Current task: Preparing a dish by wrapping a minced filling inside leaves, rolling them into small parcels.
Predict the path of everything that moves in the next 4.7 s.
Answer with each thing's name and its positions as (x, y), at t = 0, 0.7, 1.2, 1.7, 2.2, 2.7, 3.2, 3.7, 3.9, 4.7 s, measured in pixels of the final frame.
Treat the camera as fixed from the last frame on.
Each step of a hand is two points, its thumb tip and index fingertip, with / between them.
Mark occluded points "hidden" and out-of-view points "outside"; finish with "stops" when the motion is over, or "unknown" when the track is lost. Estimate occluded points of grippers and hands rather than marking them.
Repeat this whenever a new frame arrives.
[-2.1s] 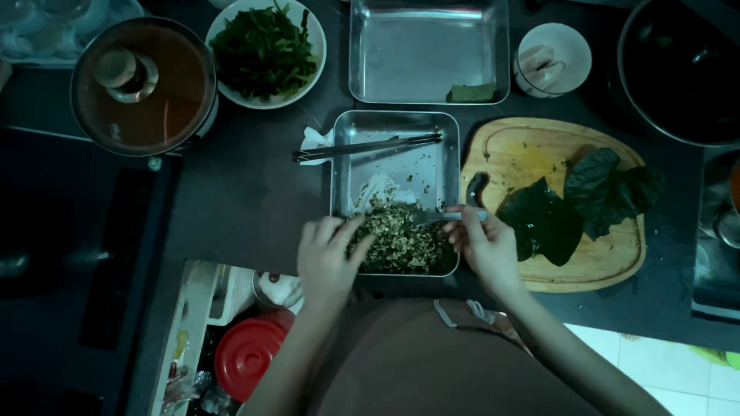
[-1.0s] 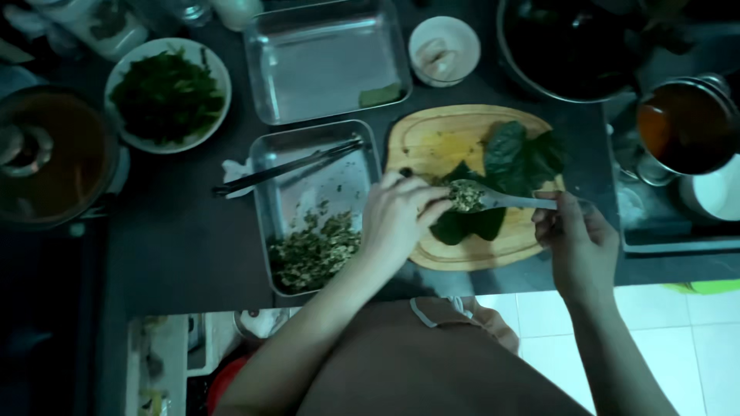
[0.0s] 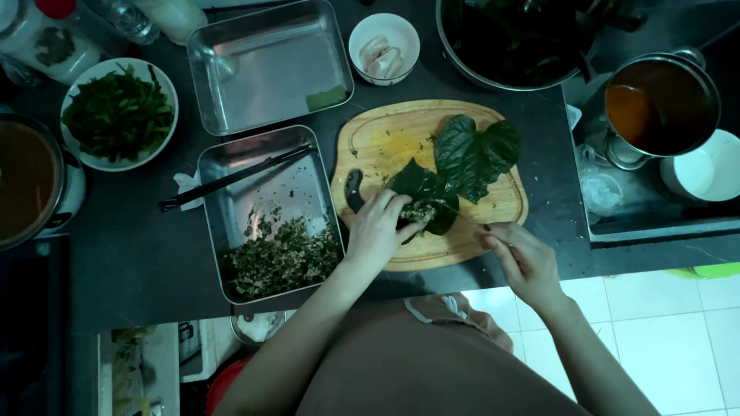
metal spoon: (460, 215) (470, 203) (467, 209) (465, 199) (311, 265) stops
left hand: (419, 225)/(409, 203) (422, 217)/(419, 204) (422, 225)/(416, 203) (402, 214)/(401, 198) (241, 236)/(237, 229) (418, 228)/(414, 194) (420, 228)/(415, 211) (393, 226)/(379, 216) (395, 227)/(373, 203) (397, 231)/(416, 208)
right hand: (485, 239)/(476, 233) (511, 220)/(494, 218) (501, 228)/(486, 227) (516, 216)/(497, 211) (325, 268)/(316, 265) (421, 231)/(422, 202) (424, 220)/(425, 203) (453, 217)/(459, 208) (446, 221)/(463, 202) (441, 218)/(430, 210)

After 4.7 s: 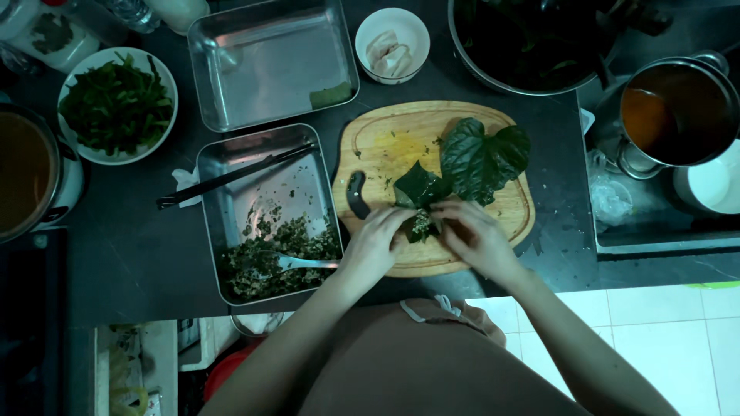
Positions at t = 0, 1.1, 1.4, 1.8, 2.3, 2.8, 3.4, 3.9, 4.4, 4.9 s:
left hand: (397, 236)/(417, 212) (402, 235)/(412, 227) (402, 233)/(411, 229) (411, 235)/(410, 231) (413, 230)/(413, 228) (412, 226)/(414, 225) (410, 210)/(416, 196) (425, 229)/(428, 210) (413, 222)/(426, 207) (413, 221)/(424, 208)
right hand: (443, 225)/(432, 216) (441, 240)/(438, 234) (441, 243)/(446, 241) (434, 254)/(444, 235) (439, 242)/(444, 235) (441, 234)/(440, 229) (436, 209)/(437, 205) (434, 210)/(438, 208) (435, 209)/(438, 207) (429, 221)/(431, 213)

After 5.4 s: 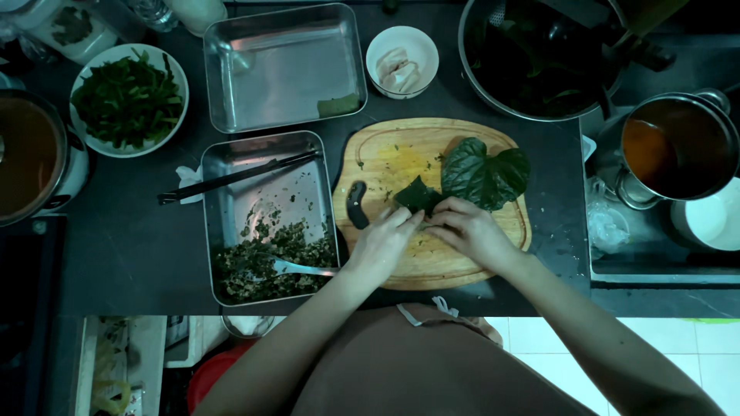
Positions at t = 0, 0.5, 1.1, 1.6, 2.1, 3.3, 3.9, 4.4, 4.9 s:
left hand: (410, 227)/(423, 219) (420, 226)/(423, 214) (411, 228)/(422, 218) (414, 225)/(424, 213) (420, 223)/(423, 213) (417, 209)/(419, 206) (415, 216)/(414, 214) stops
right hand: (428, 229)/(429, 224) (430, 223)/(429, 215) (443, 211)/(447, 204) (444, 217)/(439, 211) (435, 222)/(435, 212) (435, 213)/(434, 208) (429, 218)/(425, 209) (427, 225)/(425, 209) (423, 222)/(427, 211)

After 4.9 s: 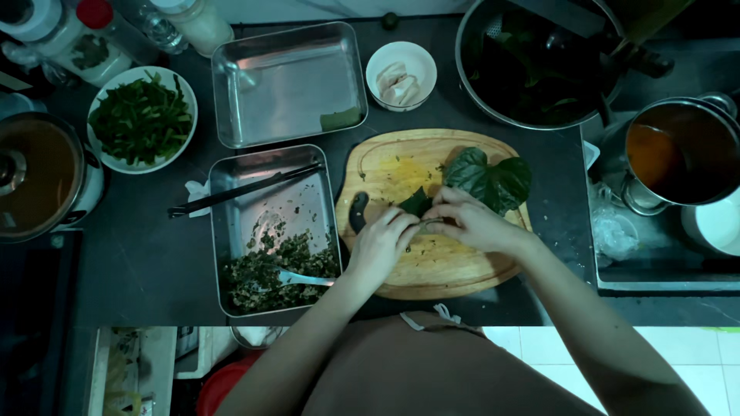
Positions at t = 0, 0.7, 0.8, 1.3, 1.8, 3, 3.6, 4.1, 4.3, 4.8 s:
left hand: (418, 229)/(417, 225) (416, 233)/(413, 219) (415, 228)/(414, 221) (413, 232)/(414, 226) (416, 231)/(415, 228) (406, 231)/(423, 221) (414, 230)/(424, 218) (416, 218)/(411, 212) (417, 215)/(409, 207) (414, 197)/(408, 197)
right hand: (426, 232)/(429, 222) (432, 218)/(435, 211) (431, 218)/(432, 212) (435, 228)/(444, 219) (433, 229)/(442, 220) (436, 200)/(435, 198) (429, 233)/(431, 214) (433, 223)/(432, 212) (434, 218)/(439, 208) (435, 203)/(440, 195)

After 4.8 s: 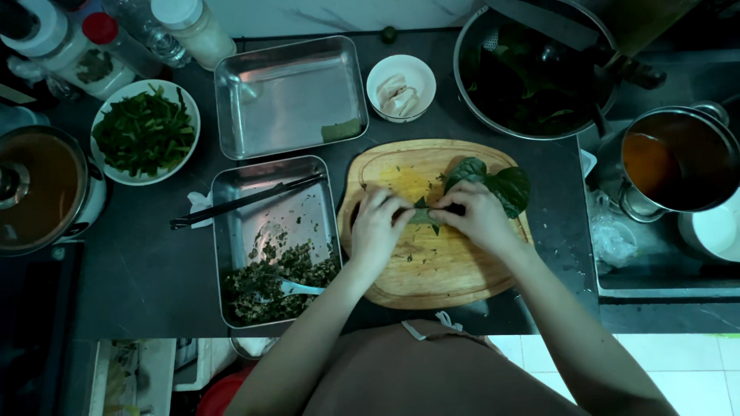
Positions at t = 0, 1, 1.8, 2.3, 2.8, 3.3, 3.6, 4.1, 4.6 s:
dark green pointed leaf: (422, 216) (421, 208) (422, 207) (410, 206) (336, 113) (338, 119) stops
left hand: (413, 209)/(408, 208) (420, 210)/(414, 204) (419, 211)/(414, 204) (414, 215)/(410, 202) (300, 121)/(291, 112) (327, 113)/(327, 110) (331, 109)/(331, 107) (339, 109)/(339, 108) (446, 198)/(440, 185)
right hand: (435, 214)/(439, 206) (418, 222)/(422, 199) (420, 220)/(422, 194) (410, 223)/(420, 202) (340, 113)/(340, 102) (344, 126)/(342, 109) (339, 116)/(340, 107) (357, 77)/(354, 70) (497, 191)/(531, 180)

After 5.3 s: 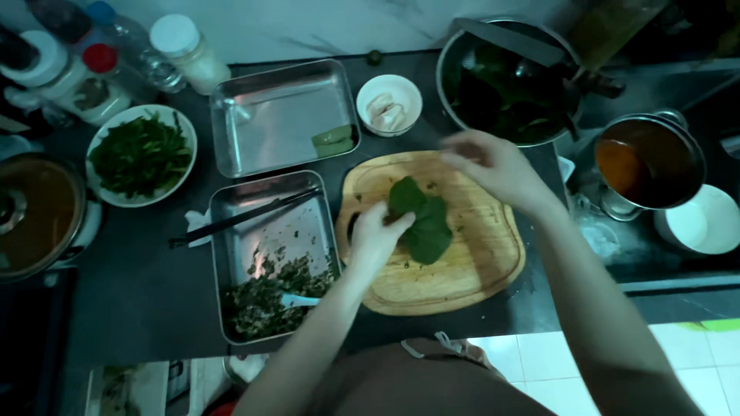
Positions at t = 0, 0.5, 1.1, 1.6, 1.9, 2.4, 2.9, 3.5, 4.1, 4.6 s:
glossy heart-shaped leaf: (420, 220) (422, 245) (437, 240) (429, 241) (429, 239) (426, 188) (417, 180) (411, 172) stops
rounded green leaf: hidden hidden hidden hidden hidden hidden hidden (555, 25) (419, 245) (423, 244)
left hand: (422, 217)/(403, 213) (409, 253)/(400, 256) (427, 262)/(422, 236) (411, 256)/(395, 246) (407, 254)/(390, 235) (404, 194)/(391, 181) (440, 221)/(432, 194) (417, 190)/(420, 171) (421, 245)/(410, 237) (420, 249)/(412, 244)
right hand: (443, 160)/(440, 143) (442, 262)/(454, 229) (458, 230)/(463, 199) (459, 232)/(472, 206) (459, 234)/(474, 207) (458, 178)/(470, 158) (515, 117)/(524, 102) (565, 69)/(562, 70) (461, 231)/(455, 226) (442, 241)/(452, 209)

